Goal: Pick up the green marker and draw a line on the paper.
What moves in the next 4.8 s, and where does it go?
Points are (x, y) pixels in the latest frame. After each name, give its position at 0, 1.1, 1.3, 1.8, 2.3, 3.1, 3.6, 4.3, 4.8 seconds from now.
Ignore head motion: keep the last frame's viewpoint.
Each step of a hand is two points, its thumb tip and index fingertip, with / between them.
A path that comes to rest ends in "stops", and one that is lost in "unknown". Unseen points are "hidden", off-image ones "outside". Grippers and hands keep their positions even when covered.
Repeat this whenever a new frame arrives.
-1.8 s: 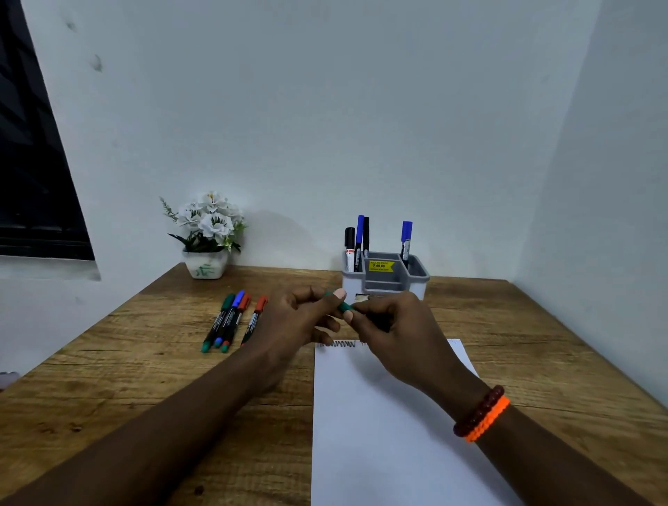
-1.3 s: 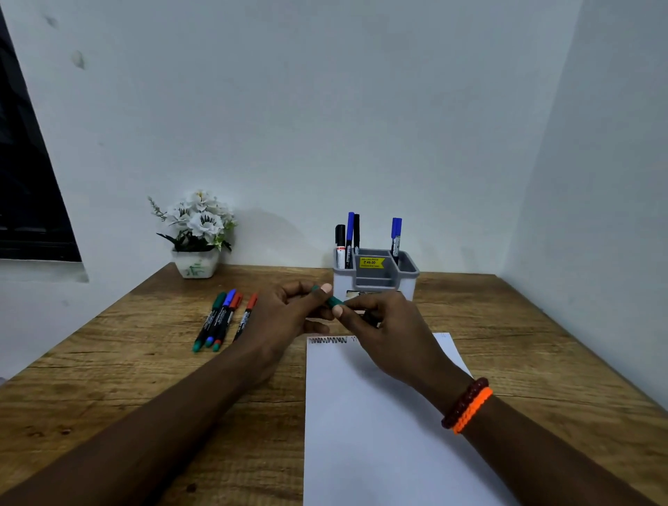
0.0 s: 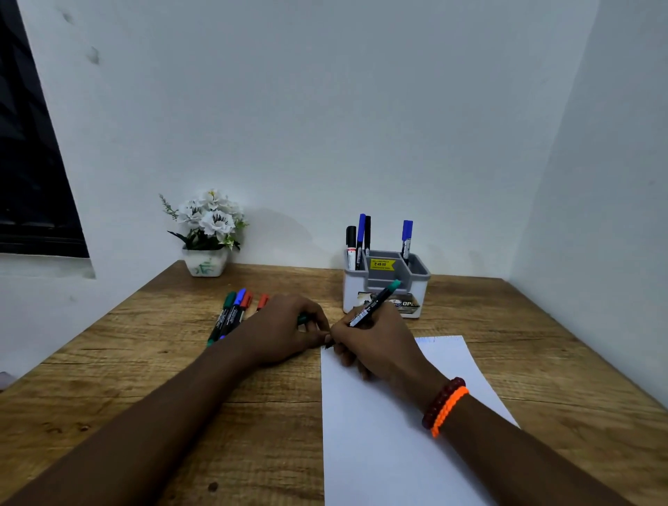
green marker: (364, 314) (358, 313) (360, 313) (361, 314) (363, 313) (367, 318) (368, 318) (370, 317) (378, 312)
right hand: (338, 331)/(338, 343) (329, 332)/(336, 340) (331, 331)/(339, 337) (331, 331)/(341, 336) (331, 330)/(346, 341) (329, 333)/(340, 335) (330, 333)/(345, 340) (329, 331)/(346, 334) (350, 322)/(350, 331)

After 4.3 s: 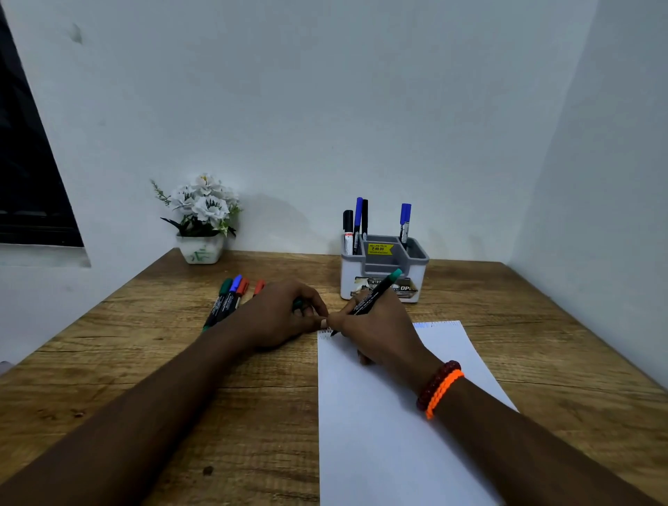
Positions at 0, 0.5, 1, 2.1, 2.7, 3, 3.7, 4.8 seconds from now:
green marker: (367, 303) (375, 297) (371, 303) (375, 302) (382, 302) (379, 303) (381, 302) (387, 301)
right hand: (325, 317)/(343, 320) (346, 307)/(347, 317) (329, 318)/(346, 325) (333, 315)/(352, 319) (349, 312)/(352, 324) (341, 314)/(354, 326) (342, 313)/(356, 324) (352, 315)/(365, 324)

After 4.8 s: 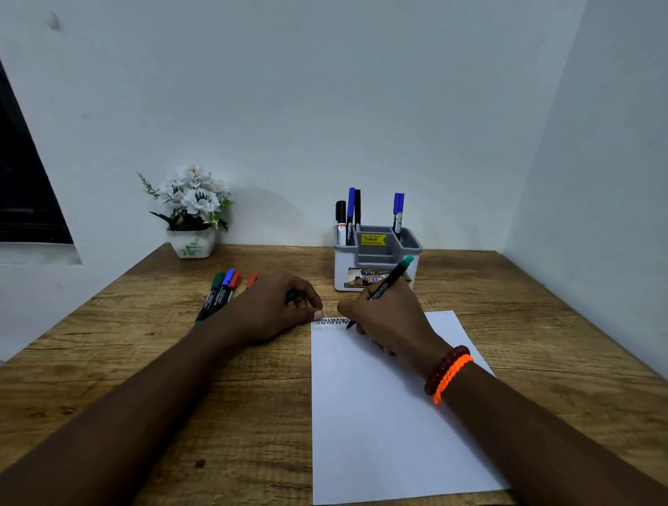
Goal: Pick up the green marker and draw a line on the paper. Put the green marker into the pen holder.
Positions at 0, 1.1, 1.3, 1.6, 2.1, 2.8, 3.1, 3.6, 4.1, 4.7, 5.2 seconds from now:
green marker: (380, 291) (405, 285) (405, 285) (402, 280) (396, 273) (377, 278) (377, 279) (358, 274) (345, 303) (384, 173) (363, 217)
green marker cap: (290, 296) (288, 290) (295, 278) (306, 284) (321, 270) (335, 279) (336, 281) (324, 273) (330, 266) (393, 143) (363, 197)
left hand: (321, 312)/(322, 307) (318, 304)/(316, 288) (306, 280)/(318, 269) (323, 270)/(327, 267) (314, 261)/(315, 264) (330, 286)/(332, 277) (332, 287)/(334, 278) (321, 278)/(322, 269) (311, 248)/(325, 257) (322, 293)/(323, 294) (322, 293)/(323, 293)
right hand: (346, 307)/(358, 315) (367, 291)/(373, 301) (367, 287)/(367, 295) (374, 278)/(363, 286) (373, 269)/(366, 273) (351, 276)/(356, 283) (350, 280)/(354, 285) (366, 273)/(365, 279) (342, 307)/(344, 283) (392, 162)/(397, 131) (366, 212)/(361, 184)

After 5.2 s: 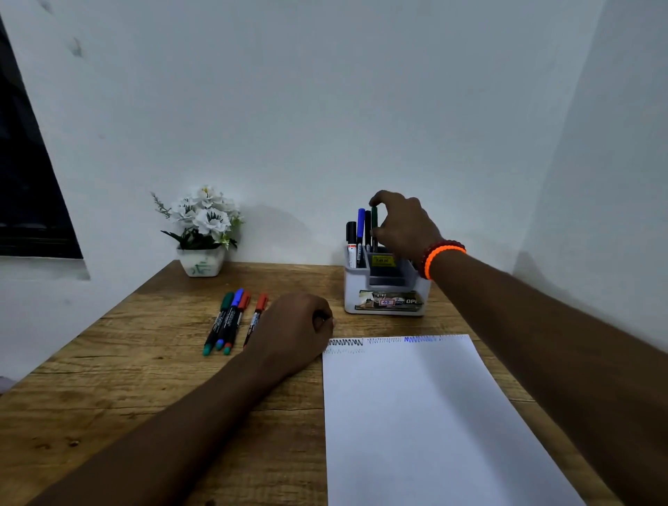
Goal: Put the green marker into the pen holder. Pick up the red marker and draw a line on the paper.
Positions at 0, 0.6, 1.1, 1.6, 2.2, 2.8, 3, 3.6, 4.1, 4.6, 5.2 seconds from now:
red marker: hidden hidden (278, 296) (341, 322) (358, 310) (362, 308) (360, 307) (420, 285) (420, 318) (409, 314) (408, 316)
red marker cap: hidden hidden (279, 292) (330, 282) (336, 295) (335, 292) (333, 291) (323, 321) (322, 330) stops
left hand: (334, 316)/(335, 316) (276, 302)/(262, 305) (278, 296)/(267, 305) (328, 284)/(332, 297) (348, 294)/(350, 304) (348, 295)/(352, 301) (340, 287)/(347, 298) (348, 330)/(353, 325) (351, 353)/(356, 333) (349, 353)/(354, 343) (349, 353)/(354, 344)
right hand: (378, 233)/(372, 204) (355, 333)/(366, 340) (348, 344)/(359, 349) (356, 296)/(359, 317) (355, 301)/(353, 323) (357, 298)/(357, 315) (360, 298)/(366, 330) (392, 287)/(393, 285) (387, 315)/(376, 321) (382, 335)/(385, 340) (378, 334)/(383, 339)

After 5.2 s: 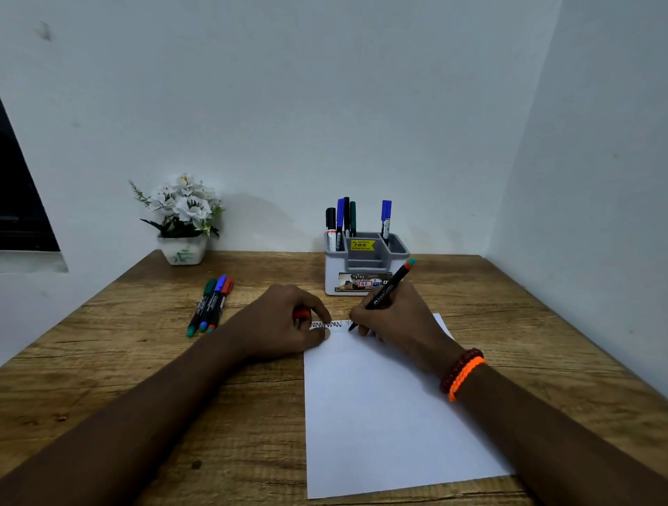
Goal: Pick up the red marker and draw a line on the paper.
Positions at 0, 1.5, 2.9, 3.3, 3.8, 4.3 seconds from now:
red marker: (383, 294) (387, 293) (394, 292) (396, 290) stops
left hand: (327, 329)/(333, 321) (328, 330)/(336, 320) (325, 329)/(334, 322) (325, 329)/(336, 321) (323, 329)/(335, 322) (343, 340)/(334, 324)
right hand: (355, 312)/(360, 316) (358, 312)/(368, 317) (363, 307)/(375, 313) (365, 307)/(379, 310) (365, 305)/(380, 308) (369, 306)/(383, 314)

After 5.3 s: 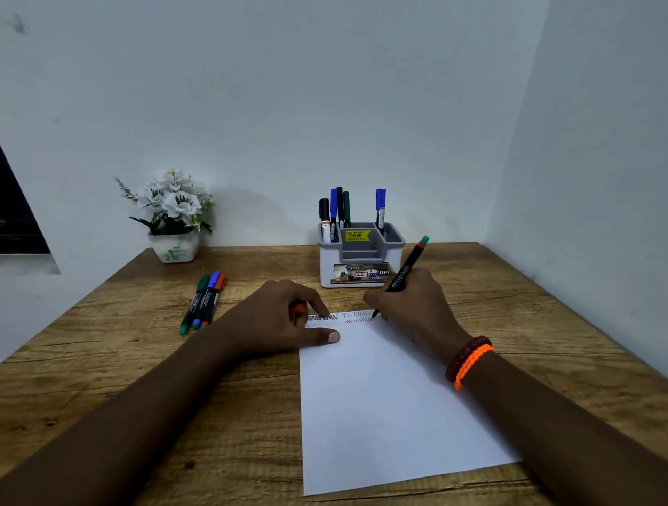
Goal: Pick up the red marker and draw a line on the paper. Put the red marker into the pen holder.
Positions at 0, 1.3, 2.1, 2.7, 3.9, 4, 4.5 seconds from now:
red marker: (401, 276) (413, 273) (387, 273) (375, 272) (351, 278) (348, 284) (351, 302)
red marker cap: (299, 309) (297, 309) (309, 281) (327, 281) (315, 281) (313, 273) (349, 265)
left hand: (338, 333)/(328, 317) (338, 331)/(328, 315) (318, 272)/(319, 273) (322, 286)/(317, 280) (320, 290)/(318, 275) (316, 279)/(312, 257) (310, 287)/(310, 285)
right hand: (368, 294)/(381, 299) (380, 284)/(392, 302) (366, 279)/(360, 284) (365, 272)/(363, 275) (363, 272)/(364, 278) (358, 286)/(362, 291) (354, 308)/(347, 248)

